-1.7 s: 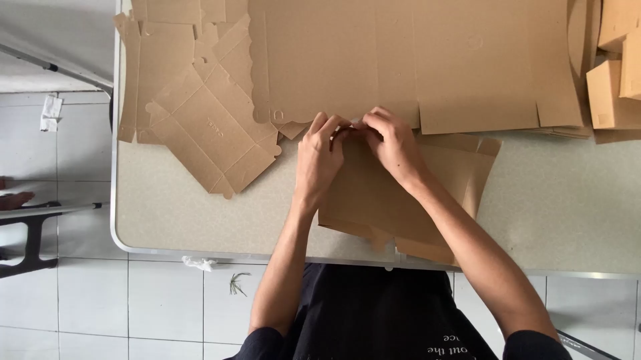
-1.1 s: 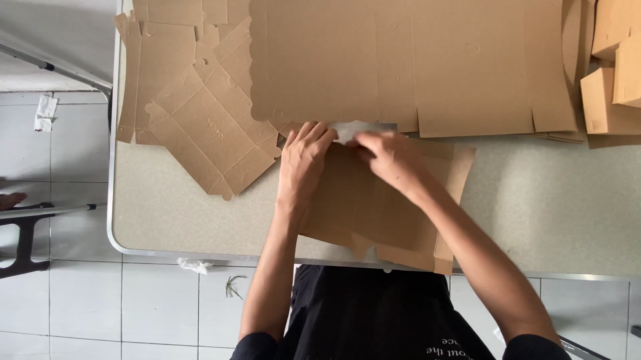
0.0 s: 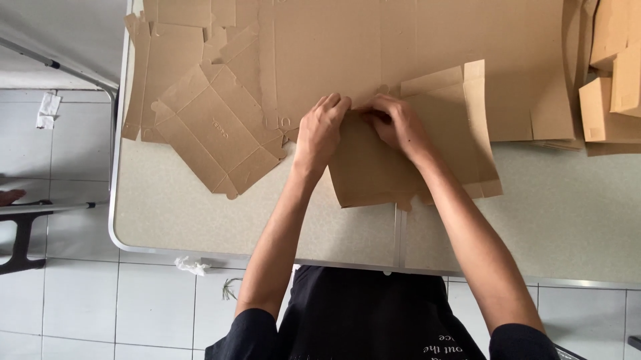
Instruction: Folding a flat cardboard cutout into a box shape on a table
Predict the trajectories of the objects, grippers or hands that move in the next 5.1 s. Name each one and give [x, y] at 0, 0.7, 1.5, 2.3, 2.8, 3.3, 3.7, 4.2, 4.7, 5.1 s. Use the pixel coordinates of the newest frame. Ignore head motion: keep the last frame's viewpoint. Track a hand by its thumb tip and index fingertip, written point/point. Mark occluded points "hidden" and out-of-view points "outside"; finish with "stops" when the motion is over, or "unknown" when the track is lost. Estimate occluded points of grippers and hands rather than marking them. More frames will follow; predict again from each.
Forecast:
brown cardboard box cutout: [406, 143] [408, 144] [407, 144] [413, 147] [412, 146] [414, 146] [414, 145] [414, 144] [413, 152] [414, 153]
left hand: [338, 113]/[347, 111] [335, 128]/[332, 118] [335, 127]/[327, 114] [341, 127]/[332, 114] [349, 129]/[337, 122] [351, 129]/[340, 122] [350, 131]/[338, 120] [358, 131]/[337, 111] [341, 116]/[348, 104] [346, 113]/[354, 113]
right hand: [363, 117]/[358, 114] [358, 117]/[349, 111] [340, 118]/[343, 105] [356, 110]/[352, 103] [344, 116]/[340, 103] [342, 116]/[342, 105] [350, 107]/[342, 107] [351, 97]/[344, 93] [358, 113]/[354, 99] [365, 118]/[363, 111]

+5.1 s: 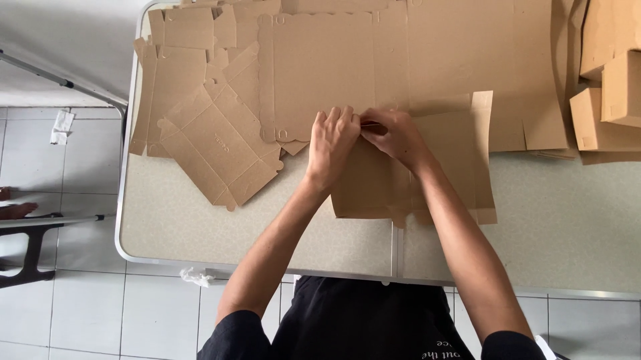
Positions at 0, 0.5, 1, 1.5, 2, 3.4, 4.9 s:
brown cardboard box cutout: [409, 164] [409, 162] [410, 165] [410, 165] [402, 150] [422, 84] [388, 104]
left hand: [342, 127]/[349, 127] [344, 131]/[349, 136] [343, 127]/[348, 130] [355, 132]/[357, 136] [314, 149]/[333, 134] [381, 145]/[332, 87] [382, 171]/[376, 173]
right hand: [359, 131]/[358, 125] [368, 130]/[368, 133] [370, 131]/[365, 133] [370, 141]/[372, 134] [459, 149]/[485, 108] [406, 171]/[436, 157] [428, 177]/[425, 172]

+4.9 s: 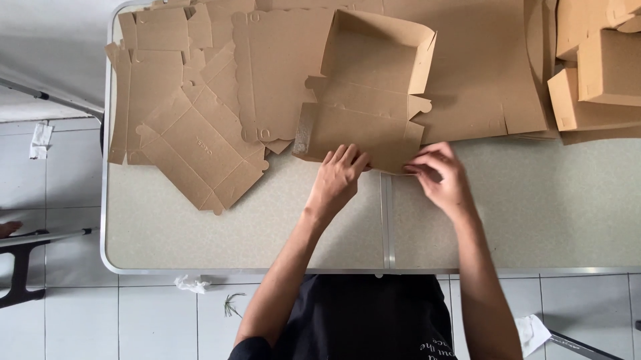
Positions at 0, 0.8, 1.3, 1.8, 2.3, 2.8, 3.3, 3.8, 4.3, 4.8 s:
brown cardboard box cutout: [369, 98] [355, 101] [352, 104] [349, 109] [348, 109] [344, 111] stops
left hand: [368, 165]/[362, 168] [368, 170]/[362, 173] [386, 181]/[377, 173] [386, 170]/[402, 164] [400, 183]/[397, 168] [389, 172]/[389, 167] [387, 179]/[386, 173] [386, 180]/[388, 175] [388, 186]/[391, 179] [385, 189]/[390, 185]
right hand: [414, 168]/[410, 163] [404, 166]/[420, 160] [403, 169]/[405, 159] [415, 165]/[426, 140] [402, 167]/[407, 156] [404, 173]/[413, 147] [401, 173]/[416, 147] [404, 173]/[419, 148] [408, 180]/[423, 146] [400, 180]/[417, 159]

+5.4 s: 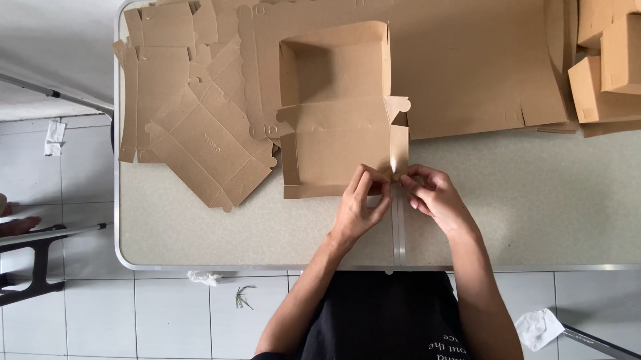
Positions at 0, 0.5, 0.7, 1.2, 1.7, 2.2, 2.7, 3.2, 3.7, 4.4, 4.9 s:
left hand: [387, 187]/[389, 183] [375, 183]/[371, 166] [376, 184]/[372, 168] [377, 180]/[371, 165] [377, 180]/[372, 171] [380, 181]/[374, 173] [380, 180]/[373, 174] [381, 182]/[375, 170] [379, 182]/[382, 160] [378, 183]/[383, 159] [382, 186]/[391, 157]

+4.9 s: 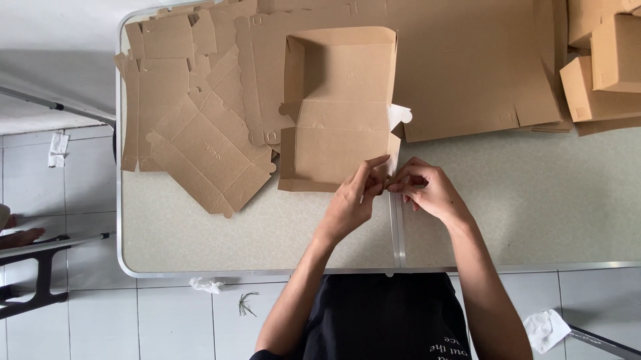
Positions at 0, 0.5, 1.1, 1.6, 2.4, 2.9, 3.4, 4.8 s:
brown cardboard box cutout: [340, 114] [327, 109] [334, 110] [334, 108] [334, 106] [334, 105] [332, 106] [348, 114]
left hand: [379, 188]/[387, 158] [378, 169]/[366, 147] [387, 170]/[382, 158] [383, 166]/[381, 155] [392, 173]/[391, 152] [393, 170]/[390, 155] [392, 170]/[387, 156] [386, 216]/[363, 195]
right hand: [390, 188]/[392, 184] [384, 173]/[392, 174] [390, 167]/[398, 166] [388, 159]/[399, 147] [393, 165]/[405, 146] [395, 169]/[407, 149] [393, 169]/[405, 146] [379, 188]/[384, 184]

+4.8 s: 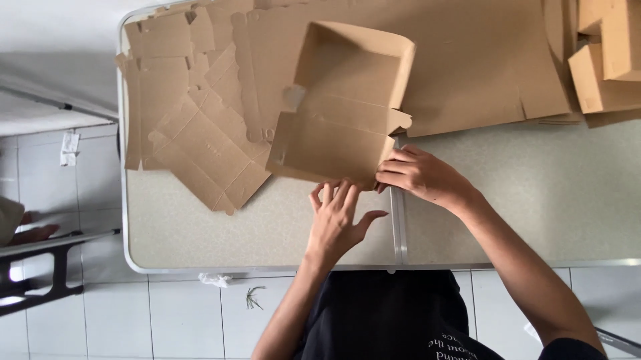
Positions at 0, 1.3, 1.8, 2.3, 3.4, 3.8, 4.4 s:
brown cardboard box cutout: [346, 110] [398, 79] [391, 76] [372, 79] [367, 84] [351, 111] [329, 121]
left hand: [385, 213]/[362, 193] [354, 162]/[357, 159] [362, 157]/[362, 161] [379, 174]/[373, 151] [355, 159]/[346, 157] [377, 192]/[371, 196] [375, 168]/[363, 169]
right hand: [379, 184]/[383, 181] [382, 154]/[372, 157] [388, 150]/[375, 150] [399, 158]/[392, 158] [402, 157]/[405, 147] [439, 122]/[433, 118] [403, 185]/[400, 168]

